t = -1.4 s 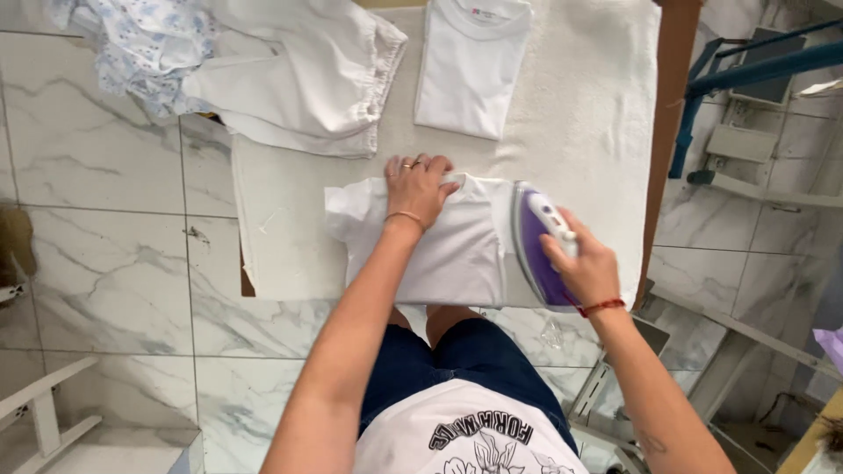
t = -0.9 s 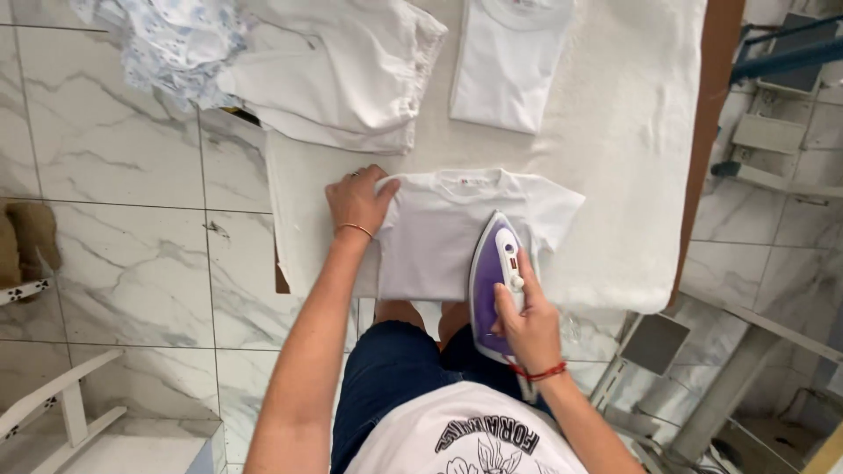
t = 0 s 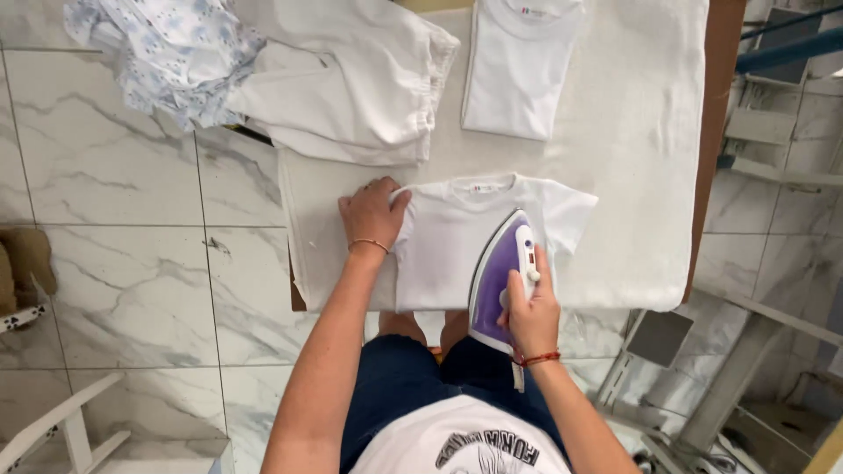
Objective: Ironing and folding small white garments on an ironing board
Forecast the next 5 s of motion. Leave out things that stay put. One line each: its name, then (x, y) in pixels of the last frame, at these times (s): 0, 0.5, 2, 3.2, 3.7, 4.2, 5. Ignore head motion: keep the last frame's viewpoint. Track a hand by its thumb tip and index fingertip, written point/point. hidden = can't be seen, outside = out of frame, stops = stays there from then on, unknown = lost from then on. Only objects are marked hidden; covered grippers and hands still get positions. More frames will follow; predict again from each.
purple and white steam iron: (507, 283) (504, 295) (479, 289) (467, 295) (472, 298) (459, 269) (367, 267)
left hand: (407, 193)/(396, 192) (464, 193)/(452, 179) (393, 191)/(384, 192) (402, 193)/(389, 194) (398, 229)/(372, 224) (389, 222)/(394, 205) (234, 326)/(226, 303)
right hand: (503, 269)/(531, 239) (503, 290)/(522, 254) (471, 285)/(481, 245) (453, 324)/(427, 306) (454, 325)/(442, 292) (451, 268)/(460, 231) (378, 259)/(406, 225)

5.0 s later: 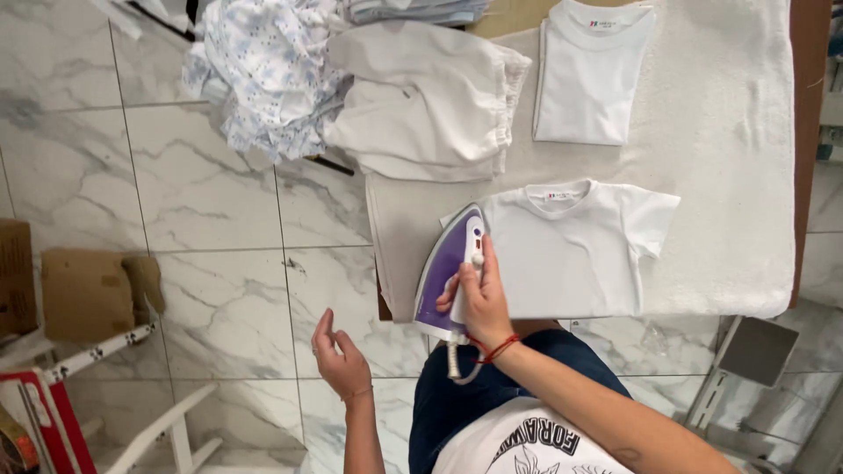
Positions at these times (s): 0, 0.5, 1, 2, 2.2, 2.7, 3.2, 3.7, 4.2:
purple and white steam iron: (452, 275) (454, 245) (458, 247) (793, 244) (795, 231) stops
small white short-sleeved T-shirt: (558, 252) (558, 252) (558, 252) (558, 252) (558, 252) (558, 252) (595, 284) (801, 150) (604, 247)
left hand: (337, 332)/(329, 311) (328, 299)/(326, 284) (343, 292)/(345, 277) (548, 206)/(536, 203) (530, 198)/(523, 199) (494, 299)/(475, 298) (542, 340)/(520, 326) (603, 236)/(598, 238) (513, 339)/(532, 344)
right hand: (466, 267)/(488, 234) (463, 235)/(489, 211) (464, 232)/(488, 204) (823, 237)/(822, 202) (829, 221)/(826, 188) (605, 219)/(608, 197) (617, 293)/(610, 274) outside (783, 320)/(759, 330)

